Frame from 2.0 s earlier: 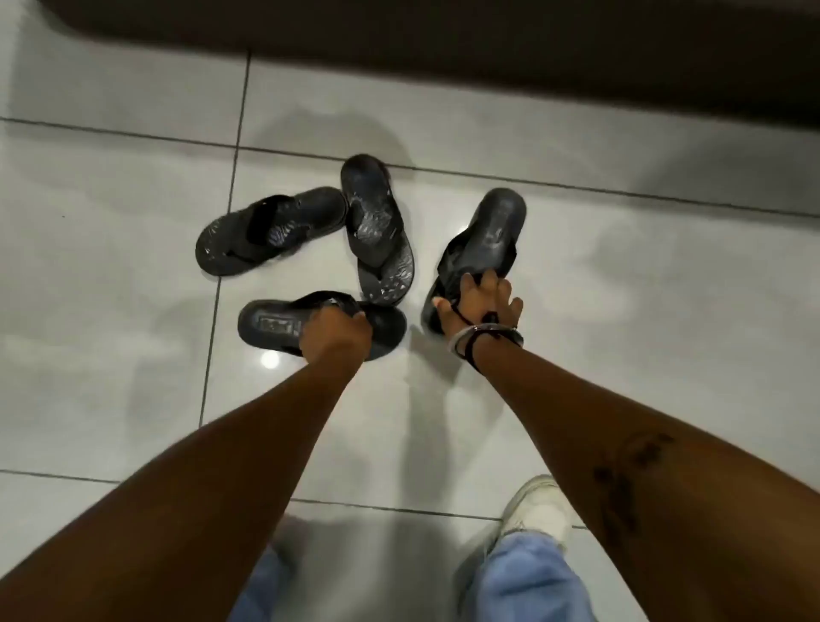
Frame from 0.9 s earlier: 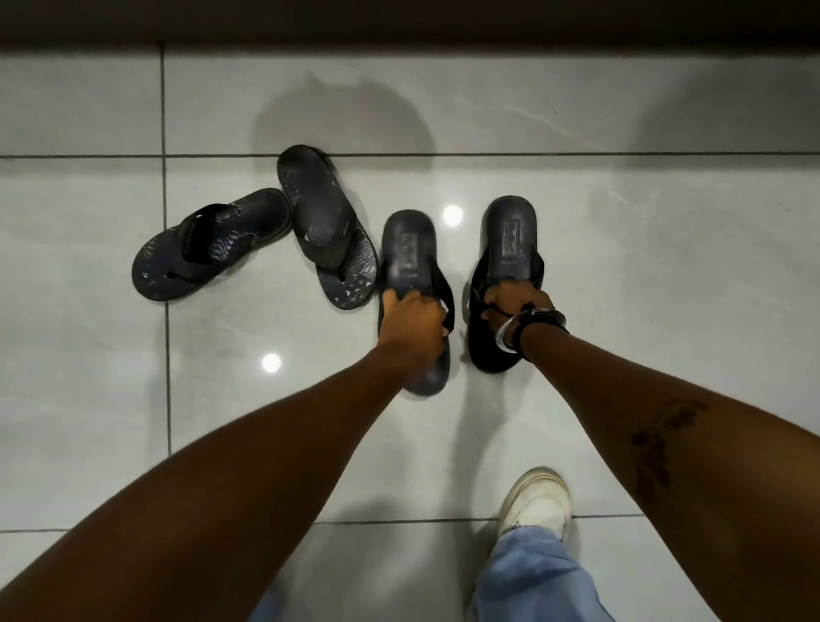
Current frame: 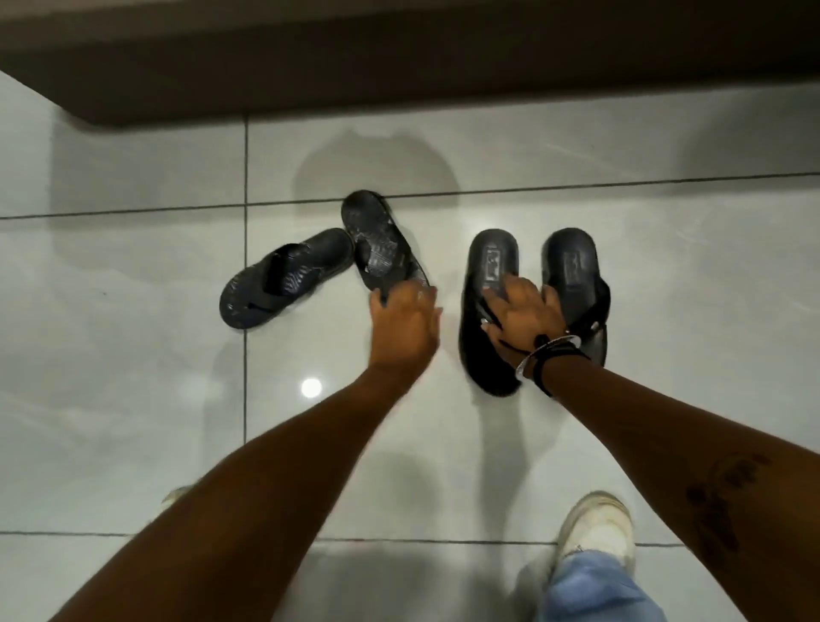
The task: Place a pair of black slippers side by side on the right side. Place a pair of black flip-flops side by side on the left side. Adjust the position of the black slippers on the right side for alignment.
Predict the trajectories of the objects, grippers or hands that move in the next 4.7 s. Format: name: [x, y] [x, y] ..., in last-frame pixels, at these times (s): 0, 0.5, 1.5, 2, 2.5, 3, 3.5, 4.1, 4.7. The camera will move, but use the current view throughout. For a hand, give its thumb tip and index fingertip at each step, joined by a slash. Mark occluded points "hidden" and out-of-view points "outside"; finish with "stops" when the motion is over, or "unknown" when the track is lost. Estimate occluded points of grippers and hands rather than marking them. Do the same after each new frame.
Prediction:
black slipper with rectangular heel logo: [492, 312] [492, 312] [492, 312] [492, 312] [492, 312] [507, 316] [556, 277] [548, 272] [547, 270]
black slipper with rectangular heel logo: [575, 305] [575, 305] [575, 305] [575, 305] [575, 305] [581, 310] [620, 261] stops
black flip-flop with patterned footbed: [284, 277] [291, 275] [243, 313] stops
black flip-flop with patterned footbed: [386, 258] [380, 257] [322, 297] [293, 317] stops
left hand: [437, 306]/[434, 291] [268, 301]/[275, 288] [245, 332]/[243, 331] [242, 325]/[242, 322] [400, 327]/[385, 276] [456, 327]/[430, 282] stops
right hand: [485, 322]/[488, 285] [379, 291]/[376, 272] unknown

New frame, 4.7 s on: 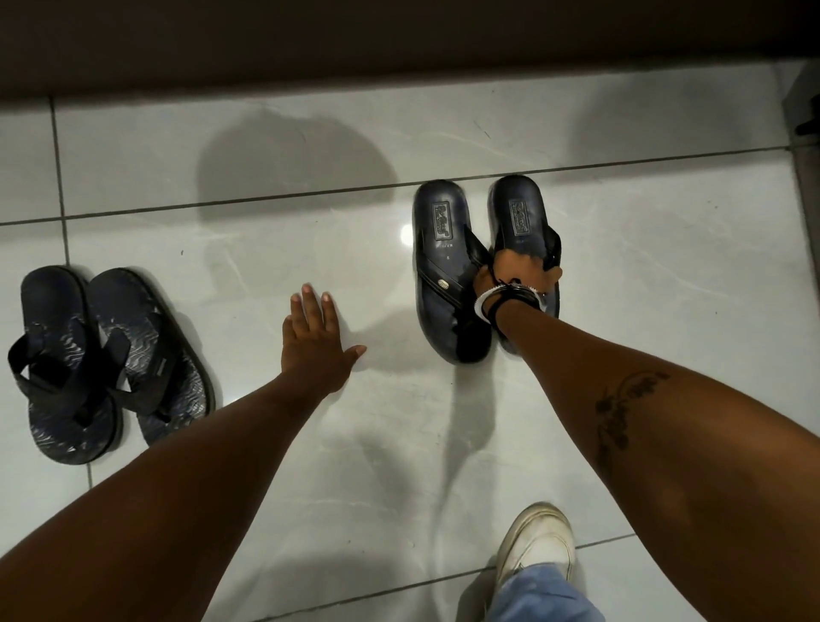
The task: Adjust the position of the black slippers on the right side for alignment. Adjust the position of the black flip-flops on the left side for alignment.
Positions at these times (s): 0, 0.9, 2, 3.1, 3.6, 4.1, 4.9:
black slipper with rectangular heel logo: [451, 271] [426, 276] stops
black slipper with rectangular heel logo: [524, 263] [480, 272] stops
black flip-flop with patterned footbed: [65, 364] [48, 372] [48, 330] [40, 322] [29, 322] [21, 322] [21, 322]
black flip-flop with patterned footbed: [150, 358] [150, 358] [133, 346] [136, 328] [136, 328] [145, 327] [128, 304]
left hand: [363, 343]/[320, 293] [64, 376]/[57, 379] [81, 334]/[77, 342] [75, 303]/[67, 323] [60, 296]/[60, 315] [97, 322]/[80, 331] [73, 297]/[63, 310]
right hand: [487, 270]/[491, 277] [210, 360]/[225, 318] [249, 426]/[239, 362] [236, 433]/[239, 363] [231, 434]/[239, 363] stops

